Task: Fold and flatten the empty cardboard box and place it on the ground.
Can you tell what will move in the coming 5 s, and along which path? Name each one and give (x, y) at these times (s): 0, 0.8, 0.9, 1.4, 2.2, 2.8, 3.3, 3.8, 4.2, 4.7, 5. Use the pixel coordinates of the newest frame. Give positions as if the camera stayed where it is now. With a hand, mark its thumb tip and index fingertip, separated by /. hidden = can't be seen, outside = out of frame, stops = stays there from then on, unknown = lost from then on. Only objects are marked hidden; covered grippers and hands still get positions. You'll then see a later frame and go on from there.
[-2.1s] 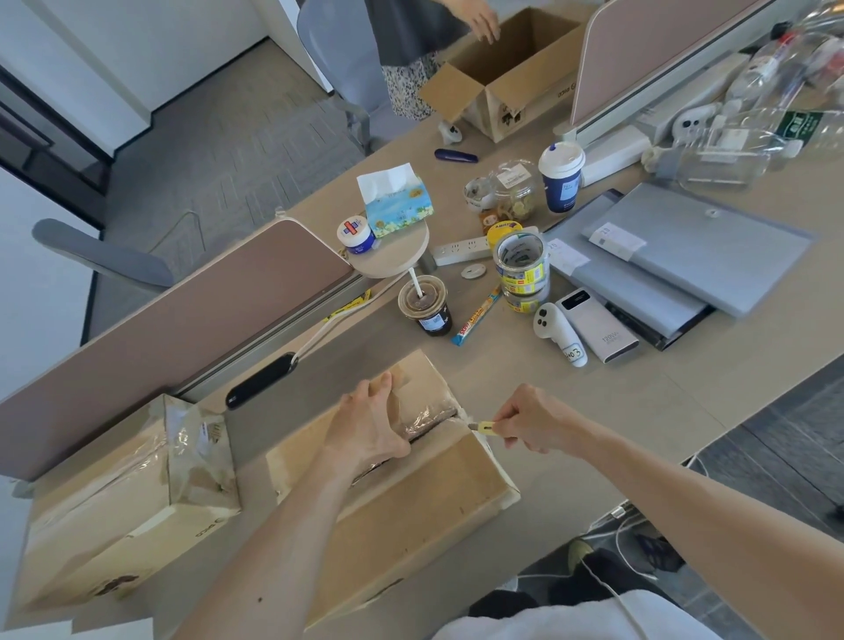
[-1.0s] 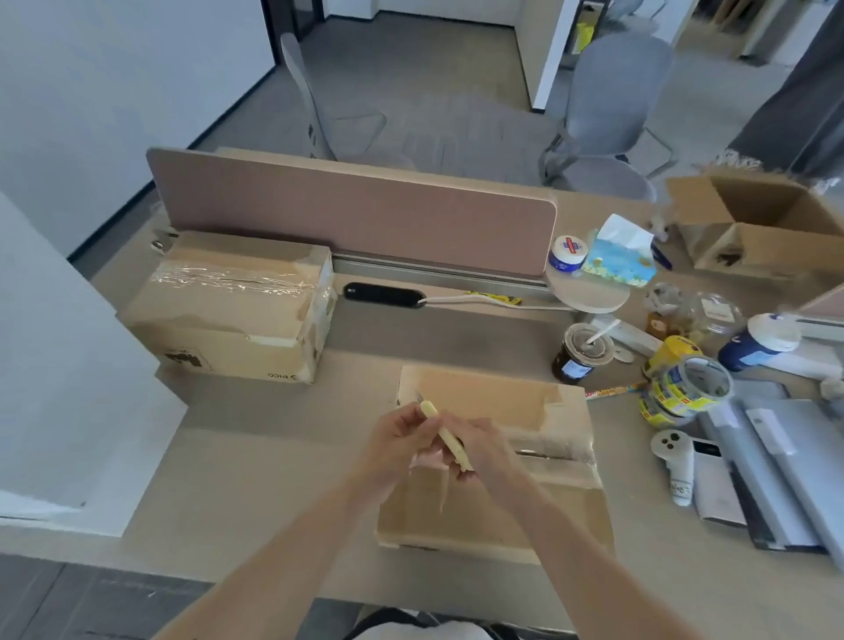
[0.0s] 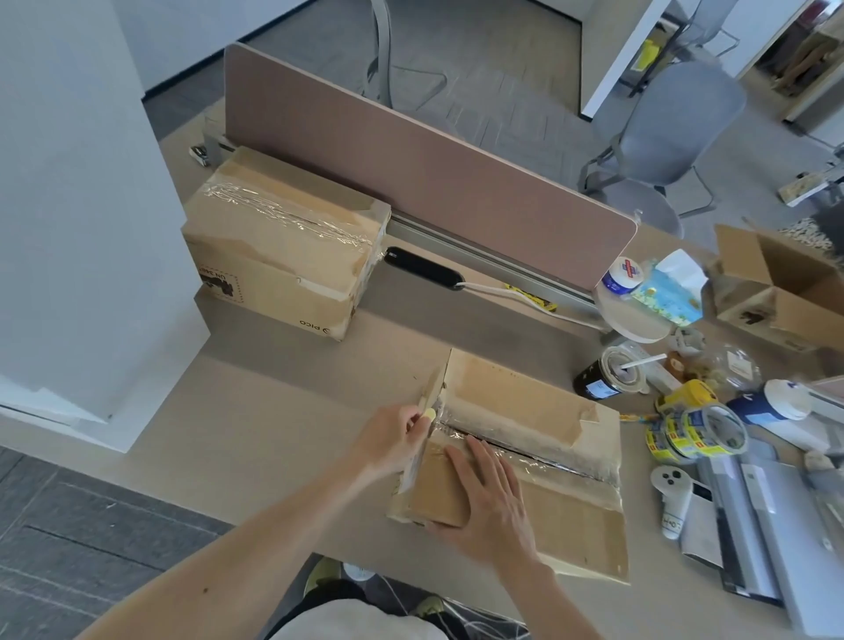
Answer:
yellow utility knife: (425, 420) (424, 414) (424, 415) (426, 417) (424, 425) (419, 436) (414, 448) (356, 487) (332, 512) (337, 517) (337, 517)
left hand: (427, 413)/(410, 437) (421, 415)/(403, 437) (421, 415)/(403, 437) (420, 413)/(401, 428) (415, 424)/(397, 438) (409, 437)/(391, 450) (408, 447)/(386, 461) (369, 468)/(348, 491) (336, 508)/(323, 516) (368, 447)/(339, 459) (491, 414)/(491, 373)
right hand: (421, 526)/(449, 450) (422, 524)/(448, 450) (422, 524)/(448, 450) (422, 523)/(448, 451) (421, 525)/(447, 452) (422, 523)/(448, 451) (422, 525)/(448, 452) (423, 521)/(450, 446) (422, 523)/(450, 449) (480, 485)/(490, 451) (508, 484)/(524, 451)

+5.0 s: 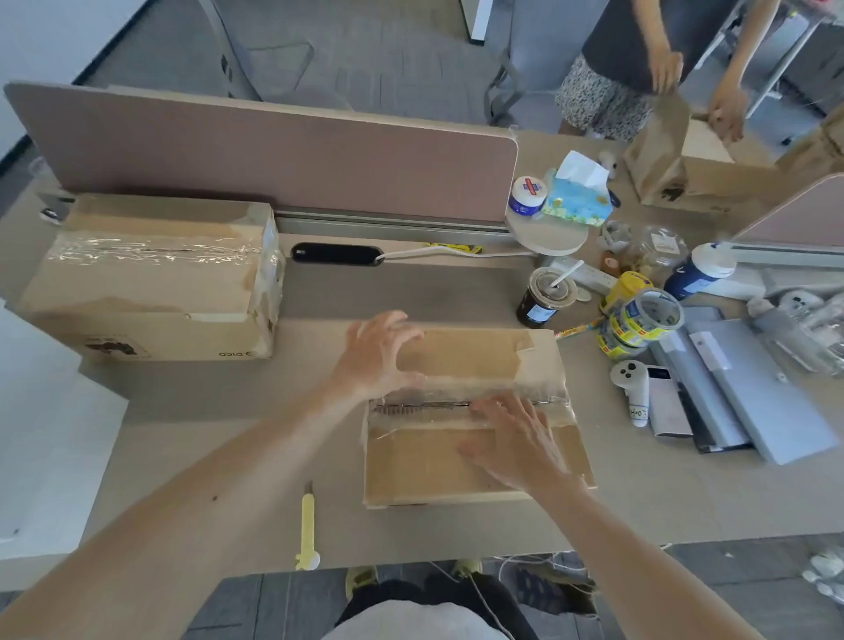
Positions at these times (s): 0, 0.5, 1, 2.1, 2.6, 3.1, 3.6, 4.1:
brown cardboard box: (472, 416) (470, 414) (485, 402) (474, 417) (472, 426) (472, 417) (476, 413) (496, 403)
left hand: (426, 379)/(417, 340) (427, 381)/(435, 321) (436, 368)/(434, 308) (439, 275)/(422, 274) (427, 319)/(403, 289) (465, 401)/(451, 395) (470, 405)/(452, 408) (414, 365)/(418, 364)
right hand: (459, 441)/(468, 403) (455, 439)/(477, 394) (531, 421)/(550, 436) (521, 441)/(551, 388) (521, 439)/(549, 390) (497, 412)/(486, 374) (499, 408)/(495, 394) (606, 348)/(586, 337)

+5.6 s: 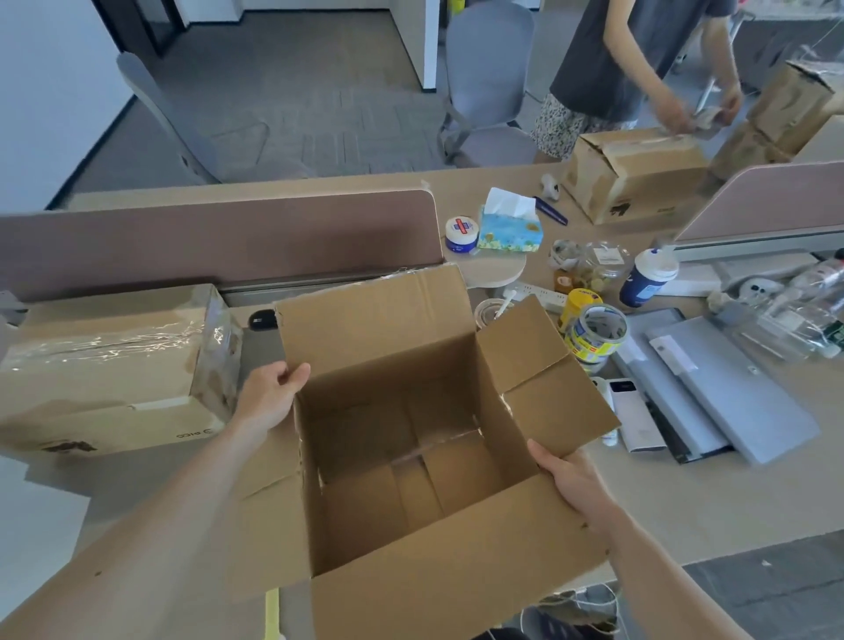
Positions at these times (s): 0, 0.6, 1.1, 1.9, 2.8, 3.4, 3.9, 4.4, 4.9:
brown cardboard box: (409, 455) (358, 425) (347, 415) (351, 396) (365, 359) (368, 265) (299, 266) (315, 345) (377, 411)
left hand: (306, 366)/(289, 393) (231, 323)/(204, 359) (190, 309)/(160, 347) (191, 356)/(135, 353) (287, 335)/(238, 350) (251, 204)/(178, 210) (126, 132)/(116, 159) (102, 207)/(124, 201) (219, 338)/(224, 338)
right hand: (527, 440)/(529, 440) (497, 403)/(499, 408) (495, 394)/(497, 406) (481, 310)/(502, 354) (420, 216)/(452, 263) (420, 63)/(476, 130) (483, 178)/(528, 164) (441, 302)/(424, 319) (464, 355)/(471, 380)

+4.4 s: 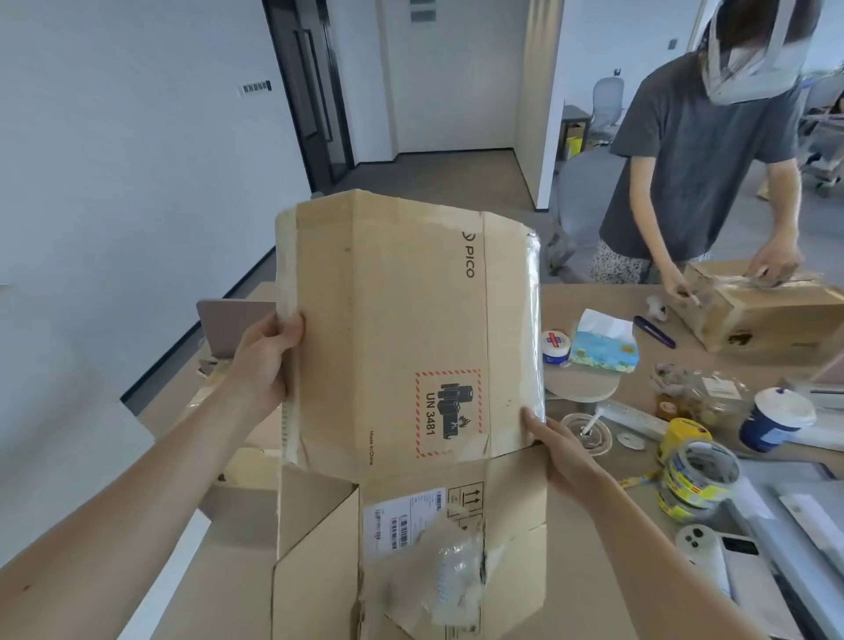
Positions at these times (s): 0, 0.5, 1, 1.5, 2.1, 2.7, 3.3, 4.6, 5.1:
brown cardboard box: (411, 429) (452, 503) (468, 544) (470, 562) (466, 560) (459, 544) (453, 562) (461, 560) (464, 568)
left hand: (304, 315)/(316, 313) (340, 409)/(343, 410) (364, 465)/(367, 463) (374, 484)/(364, 464) (421, 451)/(409, 433) (425, 453)/(413, 434) (415, 502)/(411, 485) (431, 537)/(422, 508) (494, 616)/outside
right hand: (522, 411)/(506, 423) (542, 467)/(548, 494) (546, 497)/(558, 516) (547, 531)/(563, 530) (484, 452)/(492, 433) (473, 448)/(487, 431) (491, 483)/(491, 490) (493, 526)/(508, 500) (551, 609)/(548, 570)

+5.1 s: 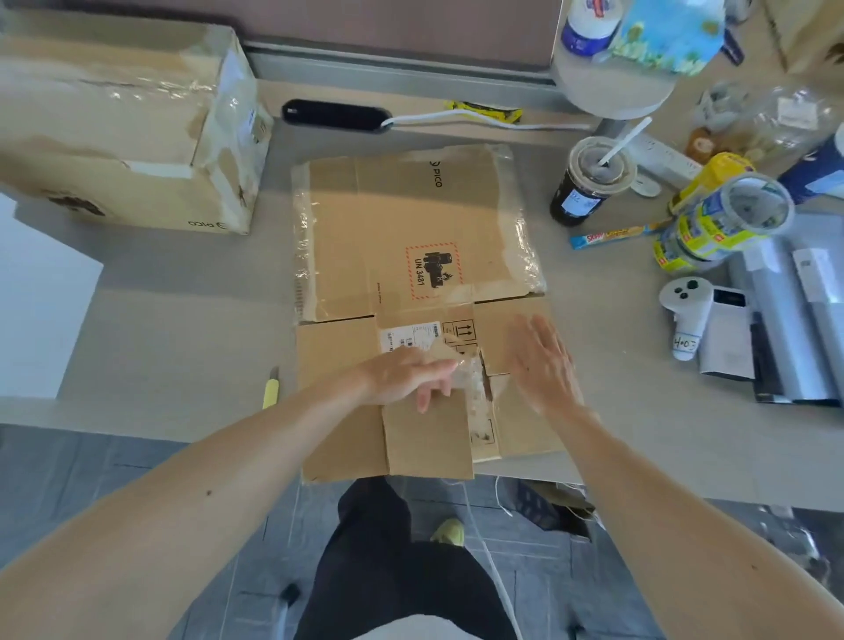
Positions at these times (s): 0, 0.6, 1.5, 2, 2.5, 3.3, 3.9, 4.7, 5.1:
brown cardboard box: (425, 314) (426, 317) (425, 306) (423, 316) (423, 311) (407, 323) hidden hidden hidden
left hand: (456, 359)/(450, 397) (375, 382)/(378, 357) (388, 371)/(381, 334) (319, 322)/(316, 310) (322, 282)/(310, 291) (170, 267)/(183, 283) unknown
right hand: (516, 350)/(519, 316) (505, 367)/(516, 333) (492, 360)/(513, 325) (515, 340)/(533, 308) (510, 279)/(544, 287) (573, 233)/(571, 264) unknown

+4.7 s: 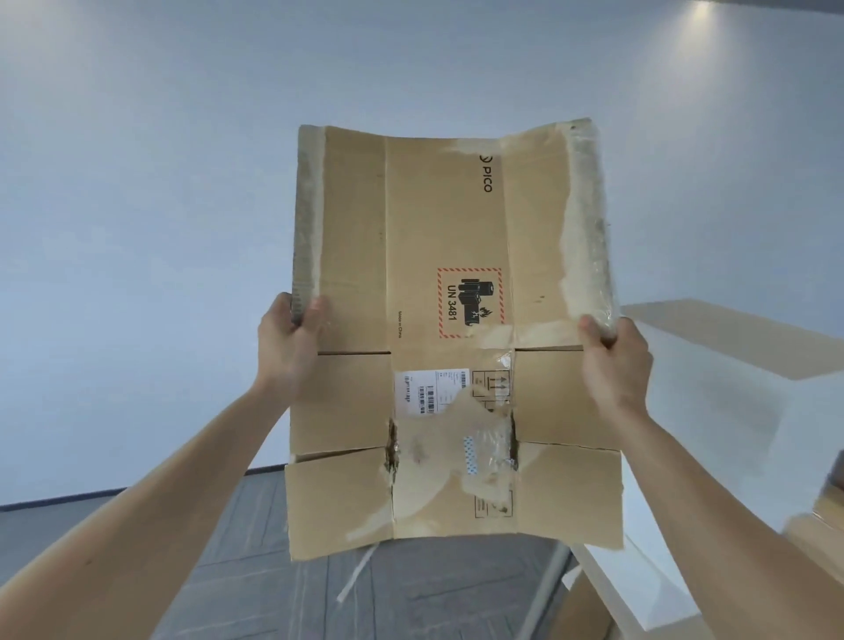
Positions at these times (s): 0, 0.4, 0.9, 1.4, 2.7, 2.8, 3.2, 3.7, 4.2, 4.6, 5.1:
brown cardboard box: (452, 346) (379, 338) (390, 319) (373, 350) (388, 461) (389, 467) (388, 472) (390, 478) (390, 469) stops
left hand: (321, 296)/(315, 318) (271, 313)/(267, 331) (313, 303)/(311, 315) (319, 342)/(318, 349) (356, 454)/(352, 465) (356, 462)/(356, 468) (358, 471)/(360, 472) (363, 479)/(357, 481) (383, 423)/(383, 424) (427, 372)/(432, 373) (504, 340)/(514, 341)
right hand: (590, 316)/(599, 348) (476, 308)/(485, 329) (452, 301)/(458, 314) (420, 338)/(424, 343) (417, 452)/(418, 454) (417, 458)/(419, 462) (416, 465)/(417, 466) (416, 476)/(419, 475) (415, 422)/(417, 425) (448, 377)/(454, 376) (511, 355)/(523, 353)

